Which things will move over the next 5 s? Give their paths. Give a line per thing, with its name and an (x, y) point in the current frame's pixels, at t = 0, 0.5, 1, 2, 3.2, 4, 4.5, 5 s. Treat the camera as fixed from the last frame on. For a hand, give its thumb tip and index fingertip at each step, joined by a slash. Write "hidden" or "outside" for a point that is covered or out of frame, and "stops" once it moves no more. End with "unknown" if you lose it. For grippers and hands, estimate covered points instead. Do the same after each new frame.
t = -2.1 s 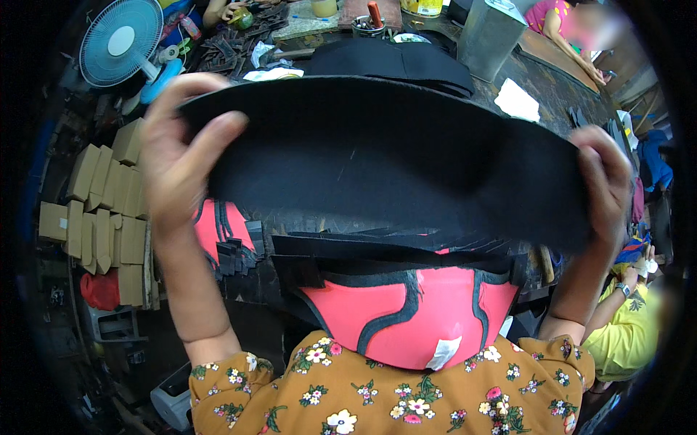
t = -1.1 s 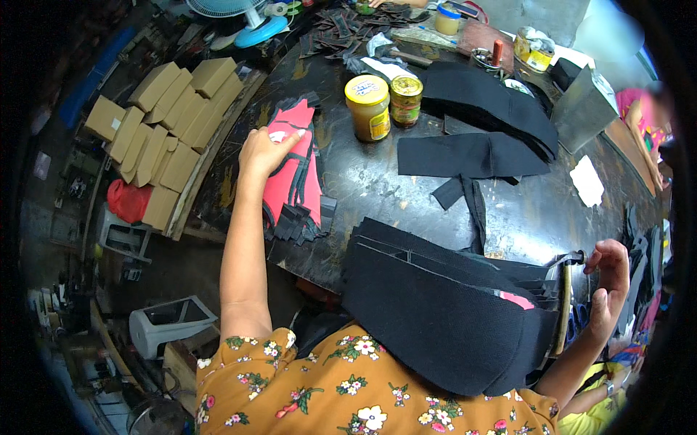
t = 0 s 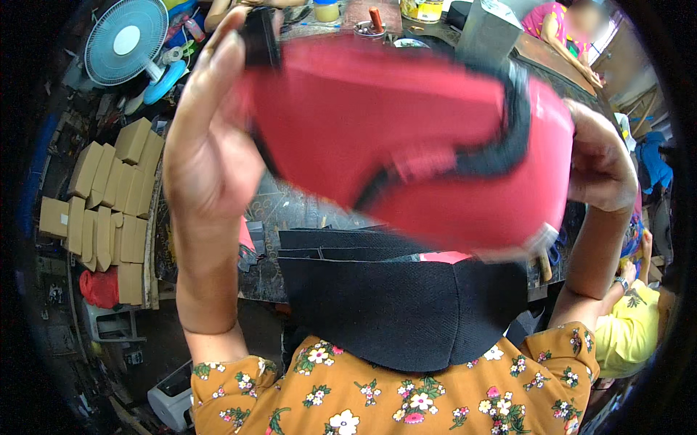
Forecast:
pink shoe upper with black trim: (425, 141) (423, 316) (444, 312) (444, 312) hidden hidden hidden hidden
black fabric panel: (379, 127) (379, 127) (379, 127) (401, 137) (394, 305) stops
pink shoe upper with black trim: hidden (208, 202) (208, 202) (208, 202) (208, 202) (168, 161) (211, 102) (441, 320)
left hand: (212, 60)/(224, 19) (370, 399)/(404, 284) (416, 386)/(486, 304) (265, 162)/(262, 152) (185, 153)/(154, 160) (184, 159)/(145, 133) (93, 75)/(115, 27) (265, 301)/(265, 164)
right hand: (545, 201)/(529, 102) (487, 313)/(464, 256) (436, 135)/(429, 113) (537, 151)/(543, 138) (558, 331)/(558, 226) (470, 200)/(450, 134) (411, 226)/(372, 62) (561, 309)/(542, 265)

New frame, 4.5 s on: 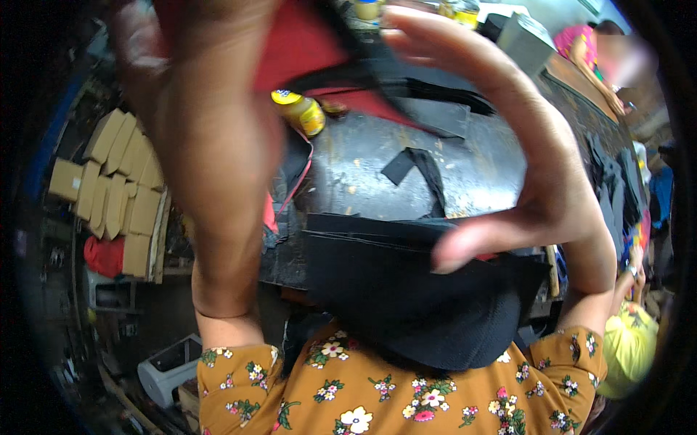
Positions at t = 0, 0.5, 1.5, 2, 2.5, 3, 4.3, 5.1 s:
pink shoe upper with black trim: (305, 54) (475, 308) (480, 304) (480, 304) (480, 304) (480, 304) hidden hidden
stack of black fabric panels: (436, 85) (436, 85) (414, 73) (439, 104) (446, 109) stops
black fabric panel: hidden hidden hidden hidden (433, 87) (461, 332) (423, 284) (423, 284)
pink shoe upper with black trim: (289, 174) (289, 174) (289, 174) (289, 174) (289, 174) (289, 174) (259, 146) (457, 325)
left hand: (167, 3)/outside (306, 274)/(322, 136) (431, 346)/(510, 282) (433, 353)/(511, 278) (421, 117)/(431, 51) (291, 346)/(293, 291) (246, 136)/(230, 136) (349, 227)/(280, 83)
right hand: (457, 214)/(445, 57) (576, 312)/(564, 266) (436, 94)/(448, 56) (470, 135)/(481, 106) (472, 125)/(470, 111) (591, 331)/(586, 307) (543, 176)/(528, 143) (522, 334)/(516, 293)

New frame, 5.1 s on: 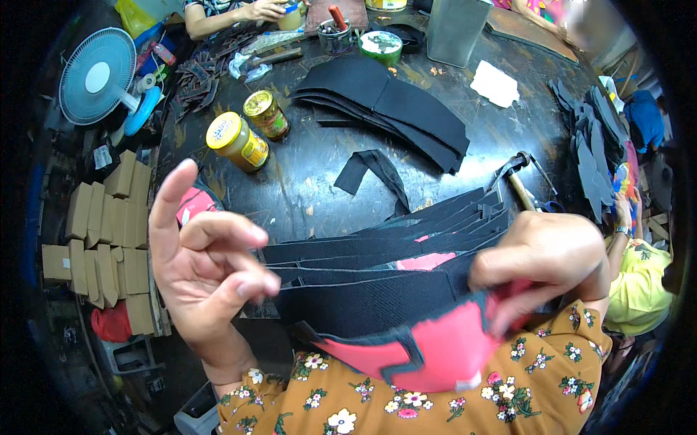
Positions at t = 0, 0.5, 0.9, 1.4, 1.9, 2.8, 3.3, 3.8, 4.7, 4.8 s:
pink shoe upper with black trim: (419, 348) (435, 322) (411, 326) (411, 326) hidden hidden hidden hidden hidden hidden
black fabric panel: (387, 98) (387, 98) (382, 95) (335, 170) (382, 306) (395, 328) stops
pink shoe upper with black trim: (196, 204) (196, 204) (196, 204) (196, 204) (196, 204) (191, 225) (282, 52) (364, 124) (444, 325) (444, 325)
left hand: (261, 298)/(182, 158) (404, 365)/(455, 298) (365, 371)/(393, 218) (265, 174)/(234, 136) (311, 307)/(285, 283) (188, 209)/(175, 208) (244, 85)/outside (120, 154)/(124, 66) (416, 376)/(463, 352) (413, 385)/(474, 336)
right hand: (504, 334)/(490, 294) (491, 284)/(478, 225) (417, 112)/(432, 92) (605, 117)/(601, 105) (486, 291)/(499, 258) (518, 182)/(498, 136) (412, 86)/outside (569, 109)/(529, 15) (419, 123)/(423, 94) (409, 128)/(418, 89)

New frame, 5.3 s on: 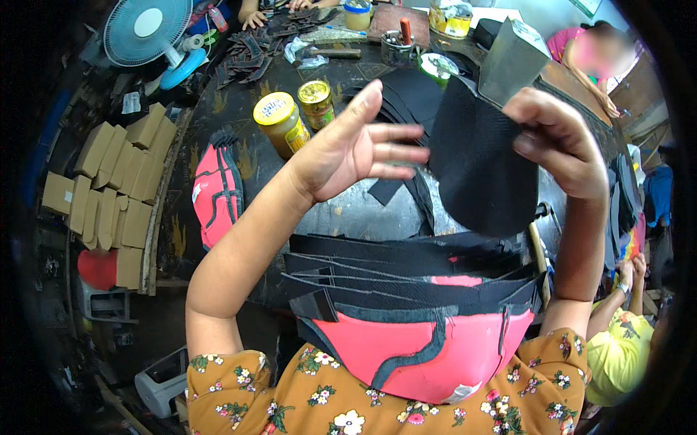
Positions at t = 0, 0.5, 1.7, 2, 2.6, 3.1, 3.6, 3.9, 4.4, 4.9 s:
black fabric panel: (485, 158) (510, 287) (390, 359) stops
pink shoe upper with black trim: (215, 196) (215, 196) (215, 196) (218, 209) (182, 108) (441, 225) (446, 373) (417, 366) stops
black fabric panel: hidden hidden (434, 119) (434, 119) (434, 119) (434, 119) (434, 119) (434, 119) (449, 102) (515, 173)
left hand: (372, 85)/(379, 85) (450, 172)/(457, 111) (354, 346)/(400, 239) (221, 168)/(185, 162) (114, 99)/(99, 57) (268, 147)/(239, 28) (415, 410)/(457, 396) (436, 380)/(477, 369) (381, 135)/(370, 91) (423, 84)/(391, 41)
right hand: (519, 146)/(508, 124) (635, 242)/(603, 196) (521, 358)/(516, 287) (575, 286)/(555, 198) (511, 214)/(497, 70) (573, 256)/(571, 136) (497, 355)/(468, 315) (488, 164)/(485, 140) (472, 111)/(475, 104) (584, 199)/(574, 142)

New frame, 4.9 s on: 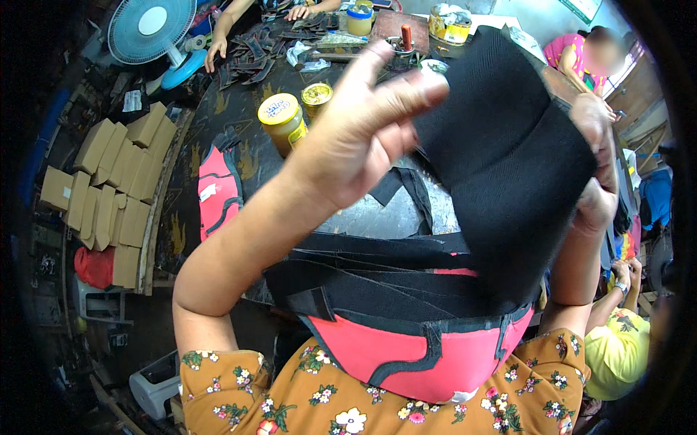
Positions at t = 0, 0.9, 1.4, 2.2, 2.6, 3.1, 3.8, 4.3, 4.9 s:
black fabric panel: (512, 163) (371, 434) (443, 344) (402, 349) (402, 349) (402, 349) (402, 349) hidden hidden
pink shoe upper with black trim: (218, 194) (218, 194) (218, 194) (226, 207) (208, 199) (419, 87) (429, 364) (469, 355) (469, 355)
left hand: (427, 86)/(396, 46) (204, 397)/(148, 201) (408, 389)/(476, 367) (237, 181)/(200, 164) (200, 164)/(173, 133) (211, 52)/outside (307, 343)/(321, 257) (425, 387)/(505, 338) (429, 360)/(508, 258)
right hand: (576, 190)/(565, 140) (587, 408)/(573, 394) (499, 358)/(512, 301) (576, 310)/(532, 198) (556, 249)/(528, 162) (526, 142)/(531, 36) (525, 319)/(505, 313) (486, 163)/(485, 146) (454, 153)/(460, 137)

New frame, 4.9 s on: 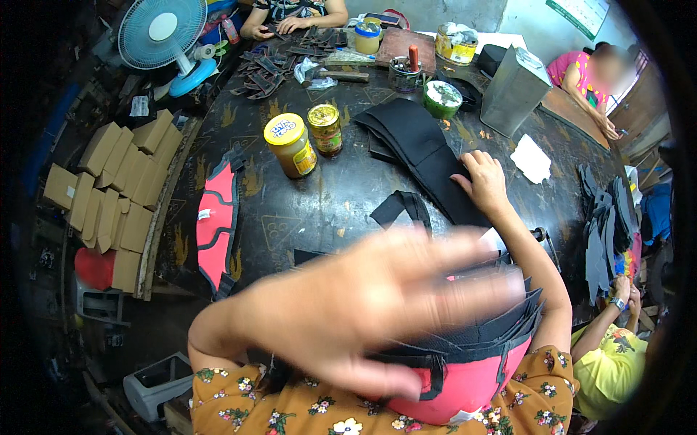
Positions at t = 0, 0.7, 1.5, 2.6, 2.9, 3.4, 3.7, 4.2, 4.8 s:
black fabric panel: (428, 150) (423, 382) (402, 377) (402, 377) (402, 377) (402, 377) (402, 377) (402, 377) hidden
pink shoe upper with black trim: (215, 223) (218, 223) (220, 223) (460, 148) (442, 370) (448, 403) (470, 395) (470, 395) hidden
black fabric panel: hidden (430, 158) (430, 158) (430, 158) (430, 158) (430, 158) (430, 158) (428, 150) (417, 388)
left hand: (422, 386)/(502, 294) (304, 378)/(333, 350) (228, 189)/(186, 170) (303, 95)/(304, 17) (299, 333)/(280, 158) (374, 415)/(405, 348) (402, 413)/(501, 359) (383, 184)/(385, 132) (289, 356)/(291, 311)
right hand: (456, 176)/(463, 161) (624, 328)/(624, 303) (557, 377)/(578, 246) (555, 196)/(571, 115) (553, 333)/(521, 307) (515, 370)/(494, 355) (507, 220)/(498, 189) (465, 169)/(472, 159) (629, 327)/(628, 307)

